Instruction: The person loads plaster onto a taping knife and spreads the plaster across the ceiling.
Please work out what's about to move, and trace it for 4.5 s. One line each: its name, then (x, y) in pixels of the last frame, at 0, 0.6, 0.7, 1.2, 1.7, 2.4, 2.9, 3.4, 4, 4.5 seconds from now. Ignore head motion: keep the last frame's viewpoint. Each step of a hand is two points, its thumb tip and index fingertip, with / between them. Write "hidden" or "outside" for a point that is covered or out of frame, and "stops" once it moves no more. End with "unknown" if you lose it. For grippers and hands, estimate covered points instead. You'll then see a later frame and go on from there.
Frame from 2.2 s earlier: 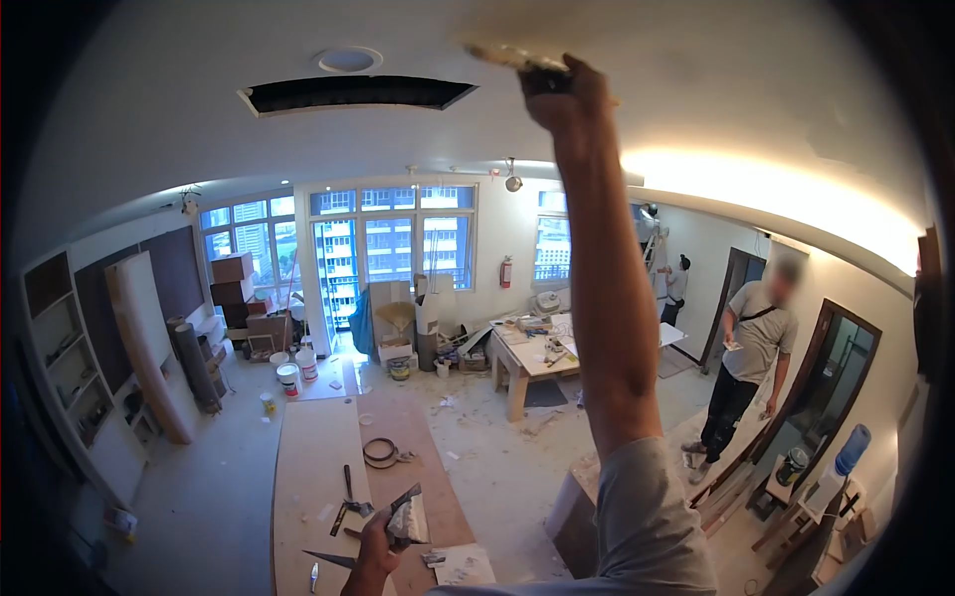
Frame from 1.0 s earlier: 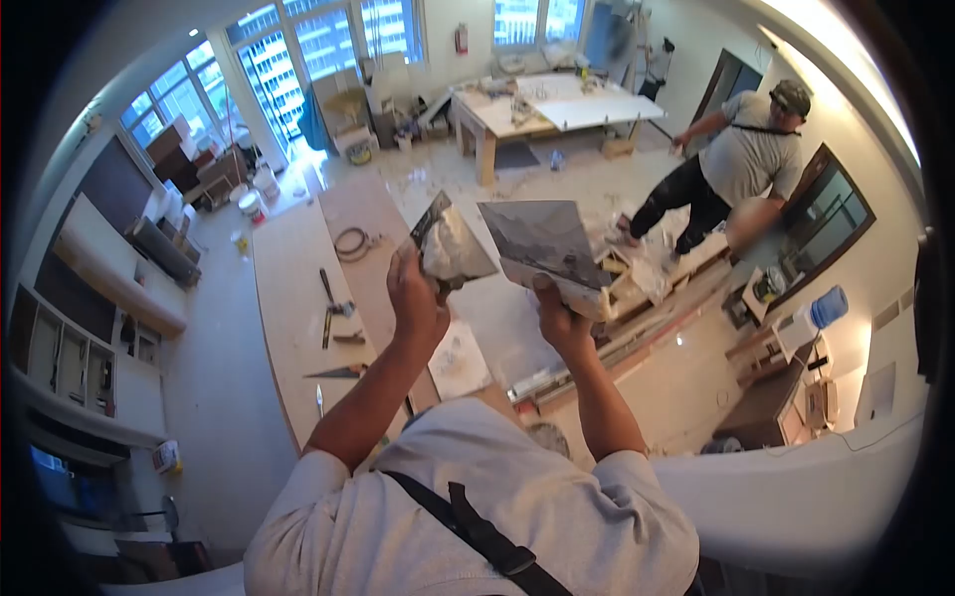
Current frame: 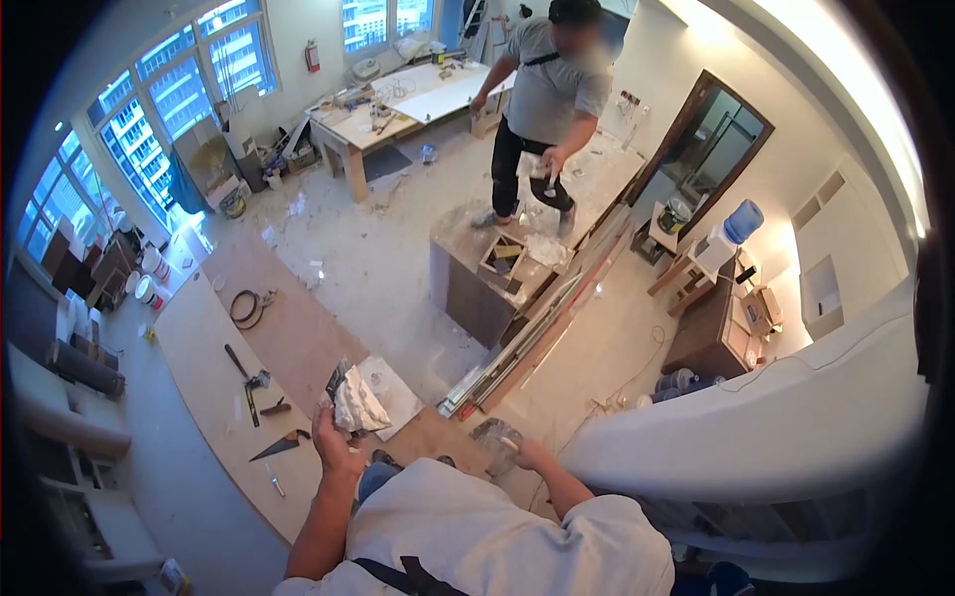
wide taping knife with wooden grip: (498, 444) (525, 469) (522, 453) (476, 379) (488, 409) (517, 425) (479, 384) (483, 405) (487, 424) (519, 471)
small putty knife heaped with plaster: (355, 399) (363, 401) (359, 403) (342, 419) (333, 427) (368, 418) (362, 417) (337, 428) stops
left hand: (324, 402)/(332, 389) (336, 406)/(343, 395) (333, 409)/(340, 398) (311, 426)/(319, 415) (304, 433)/(311, 421) (340, 416)/(351, 407) (333, 420)/(341, 409) (313, 438)/(318, 431) (315, 427)/(322, 416) (310, 425)/(320, 416)
right hand: (509, 458)/(510, 447) (518, 466)/(526, 462) (515, 453)/(523, 448) (494, 371)/(488, 368) (496, 401)/(498, 397) (541, 414)/(529, 414) (496, 372)/(491, 371) (509, 444)/(519, 438) (494, 433)/(500, 423) (518, 471)/(527, 465)

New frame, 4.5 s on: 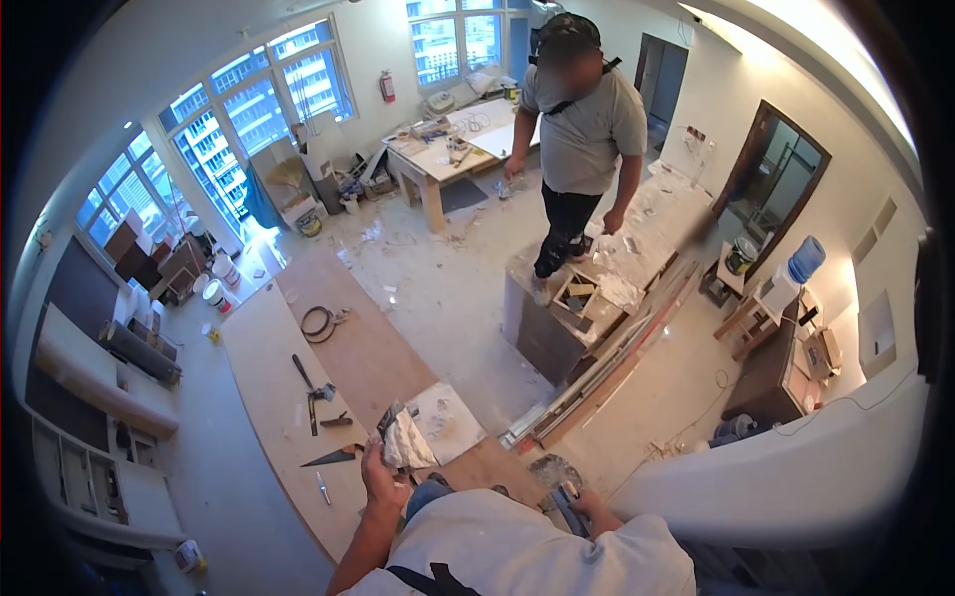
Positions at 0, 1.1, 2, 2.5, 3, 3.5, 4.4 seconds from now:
wide taping knife with wooden grip: (569, 507) (542, 413) (471, 442) (467, 442) (463, 437) (525, 347) (548, 333)
small putty knife heaped with plaster: (404, 438) (402, 429) (425, 427) (424, 434) (422, 432) (430, 417) (464, 432)
left hand: (375, 438)/(386, 431) (373, 428)/(385, 423) (399, 407)/(413, 403) (403, 412)/(416, 409) (401, 406)/(414, 404) (397, 393)/(416, 379) (440, 405)/(466, 401)
right hand: (568, 507)/(577, 501) (556, 412)/(544, 406) (507, 451)/(472, 448) (496, 453)/(459, 457) (497, 450)/(456, 453) (549, 342)/(532, 328) (582, 330)/(559, 313)

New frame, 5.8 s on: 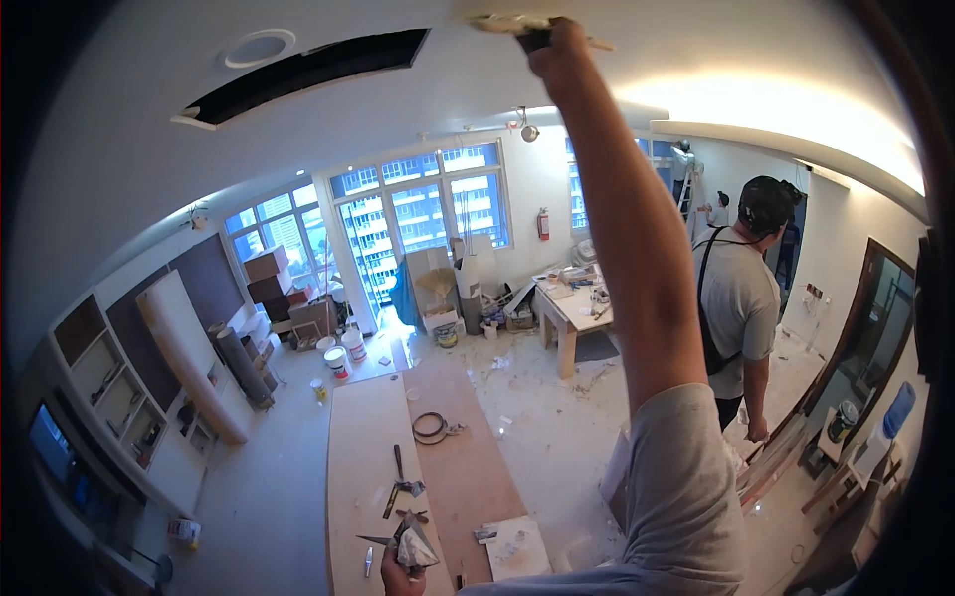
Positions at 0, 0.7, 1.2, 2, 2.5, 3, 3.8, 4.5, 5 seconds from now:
wide taping knife with wooden grip: (530, 27) (536, 30) outside (544, 42) outside hidden (546, 33) hidden (832, 333)
small putty knife heaped with plaster: (413, 544) (406, 546) (427, 553) (404, 537) (435, 540) (480, 547) (424, 539) (471, 552) (507, 535)
left hand: (390, 543)/(400, 535) (383, 546)/(394, 537) (403, 549)/(414, 542) (385, 535)/(394, 530) (409, 533)/(422, 529) (454, 537)/(468, 535) (403, 534)/(418, 522) (446, 542)/(461, 539) (480, 527)/(494, 523)
right hand: (560, 16)/(549, 22) (565, 18)/(552, 16) outside (573, 38)/(565, 34) (668, 5)/outside unknown

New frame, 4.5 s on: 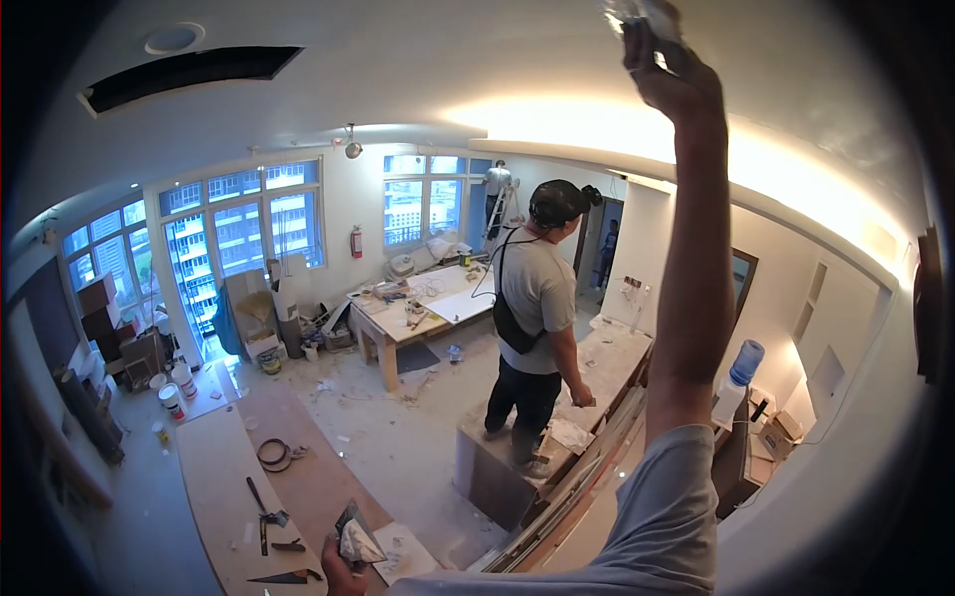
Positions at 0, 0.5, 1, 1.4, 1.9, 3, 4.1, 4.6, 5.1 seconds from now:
wide taping knife with wooden grip: (645, 21) (613, 273) (498, 487) (465, 505) (466, 491) (426, 173) (391, 74) (416, 83) (415, 43)
small putty knife heaped with plaster: (357, 538) (382, 510) (430, 488) (424, 492) (420, 507) (335, 536) (296, 524) stops
left hand: (330, 534)/(343, 528) (355, 508)/(366, 502) (406, 491)/(412, 486) (412, 496)/(413, 494) (400, 488)/(412, 486) (326, 535)/(338, 532) (287, 529)/(294, 524) (274, 532)/(280, 529) (281, 530)/(285, 530)
right hand: (663, 38)/(633, 28) (648, 270)/(643, 251) (500, 502)/(505, 487) (472, 514)/(461, 496) (490, 502)/(462, 499) (458, 174)/(449, 165) (419, 65)/(410, 63) (441, 79)/(432, 72) (437, 56)/(428, 50)

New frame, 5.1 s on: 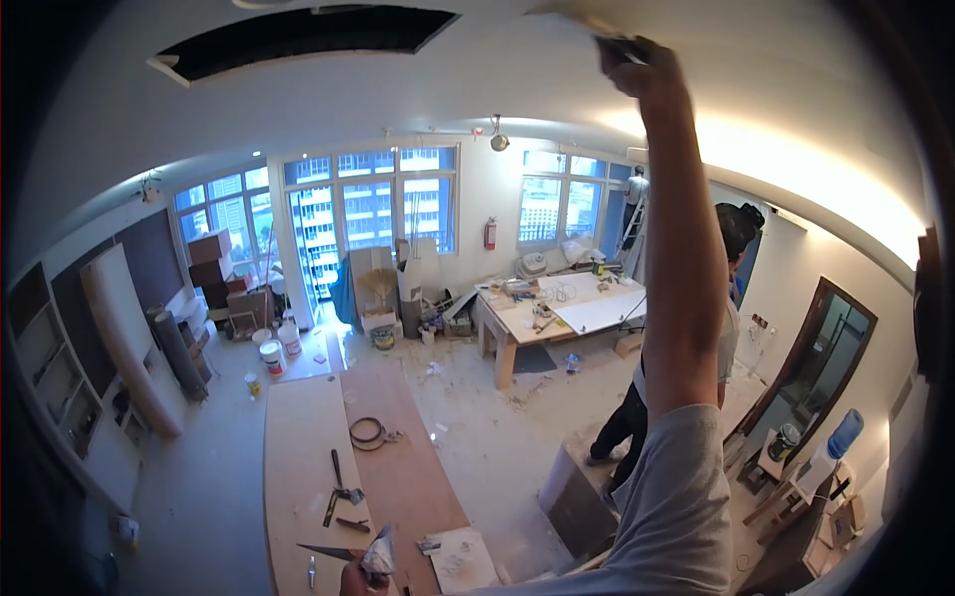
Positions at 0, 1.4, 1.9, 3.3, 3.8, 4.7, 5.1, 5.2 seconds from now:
wide taping knife with wooden grip: (600, 28) (822, 55) hidden (515, 77) (630, 38) hidden (686, 449) (649, 504)
small putty knife heaped with plaster: (379, 553) (447, 573) (455, 565) (371, 542) (387, 545) (478, 559) (529, 510) (547, 509)
left hand: (363, 552)/(368, 554) (431, 566)/(442, 566) (437, 560)/(449, 560) (358, 538)/(364, 538) (368, 540)/(380, 537) (459, 546)/(475, 547) (496, 512)/(506, 504) (514, 509)/(521, 505)
right hand: (630, 49)/(615, 40) (848, 74)/(822, 61) unknown

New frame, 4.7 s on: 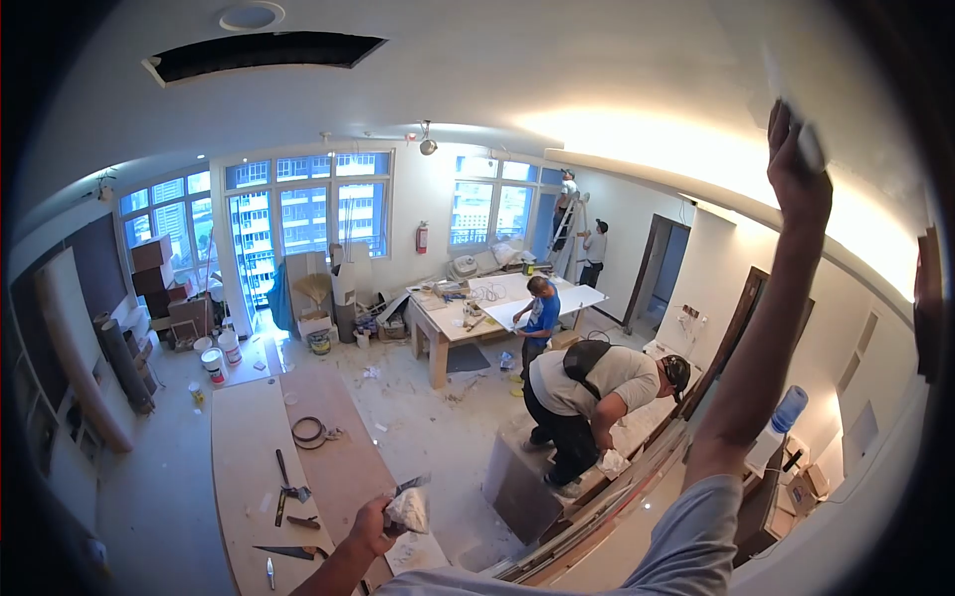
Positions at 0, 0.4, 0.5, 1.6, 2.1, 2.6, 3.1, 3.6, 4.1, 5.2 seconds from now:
wide taping knife with wooden grip: (797, 122) (576, 385) (554, 442) (505, 492) (500, 493) (525, 437) (492, 301) (502, 92) (534, 103) (718, 70)
small putty knife heaped with plaster: (407, 508) (442, 449) (460, 450) (463, 484) (463, 477) (416, 477) (355, 518) (317, 504) (315, 499) (372, 519)
left hand: (388, 496)/(403, 496) (412, 450)/(421, 444) (429, 449)/(435, 446) (453, 463)/(464, 462) (447, 463)/(457, 460) (398, 468)/(406, 467) (337, 511)/(349, 507) (298, 508)/(309, 508) (301, 497)/(306, 502) (356, 512)/(365, 507)
right hand: (809, 131)/(782, 105) (591, 401)/(606, 386) (554, 458)/(572, 442) (523, 512)/(492, 506) (513, 509)/(484, 506) (537, 436)/(536, 425) (516, 295)/(509, 287) (528, 93)/(521, 91) (556, 100)/(551, 93) (743, 93)/(713, 81)

